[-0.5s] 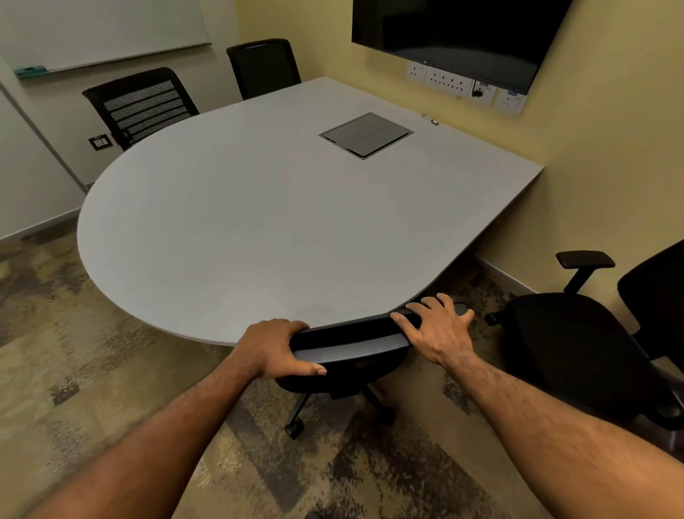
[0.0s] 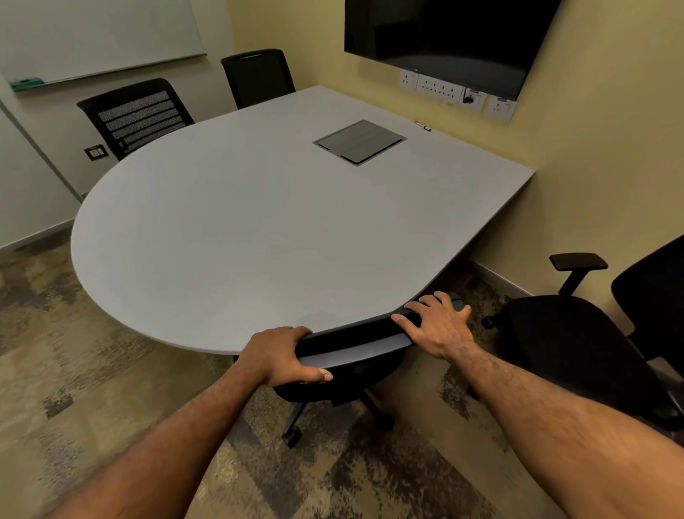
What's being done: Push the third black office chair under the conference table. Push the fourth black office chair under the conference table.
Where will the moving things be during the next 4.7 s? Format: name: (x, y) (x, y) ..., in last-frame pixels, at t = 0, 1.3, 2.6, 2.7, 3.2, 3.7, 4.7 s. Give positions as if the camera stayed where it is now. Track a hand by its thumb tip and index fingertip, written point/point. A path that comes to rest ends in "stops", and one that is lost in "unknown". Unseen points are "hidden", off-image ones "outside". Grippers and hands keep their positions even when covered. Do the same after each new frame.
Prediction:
black office chair with mesh back: (593, 342) (593, 342) (593, 342) (593, 342) outside outside outside
left hand: (333, 372)/(316, 331) (461, 340)/(439, 307) (662, 292)/(636, 270) (668, 287)/(643, 266) outside outside outside
right hand: (395, 314)/(406, 305) (519, 383)/(534, 353) outside outside outside outside outside

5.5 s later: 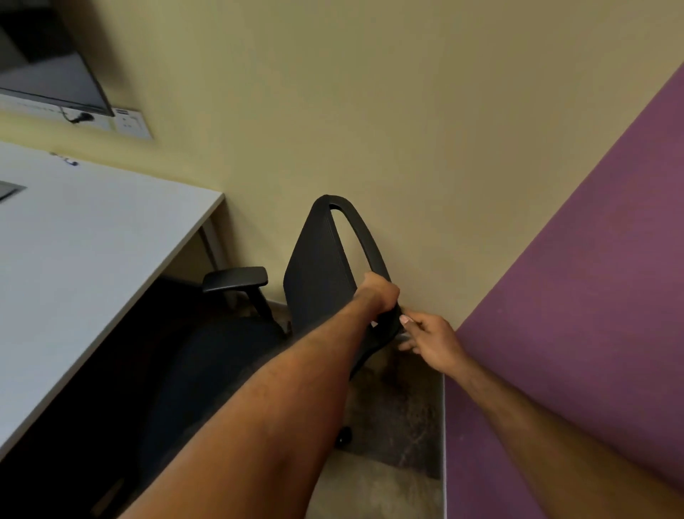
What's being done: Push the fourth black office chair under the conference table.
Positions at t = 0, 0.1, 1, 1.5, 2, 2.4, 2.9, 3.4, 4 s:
black office chair with mesh back: (283, 332) (277, 333) (201, 363) (148, 370) (135, 349) (145, 334) (137, 292) (136, 282) (126, 295)
left hand: (392, 288)/(376, 284) (375, 294)/(361, 290) (261, 338)/(256, 308) (192, 334)/(192, 306) (165, 312)/(166, 286) (177, 284)/(173, 262) (133, 282)/(131, 260) (112, 286)/(111, 268) (54, 331)/(60, 314)
right hand: (402, 319)/(392, 315) (396, 318)/(387, 321) (286, 260)/(314, 237) (237, 256)/(270, 235) (215, 241)/(246, 221) (205, 225)/(231, 204) (164, 221)/(197, 201) (150, 223)/(181, 202) (141, 231)/(173, 208)

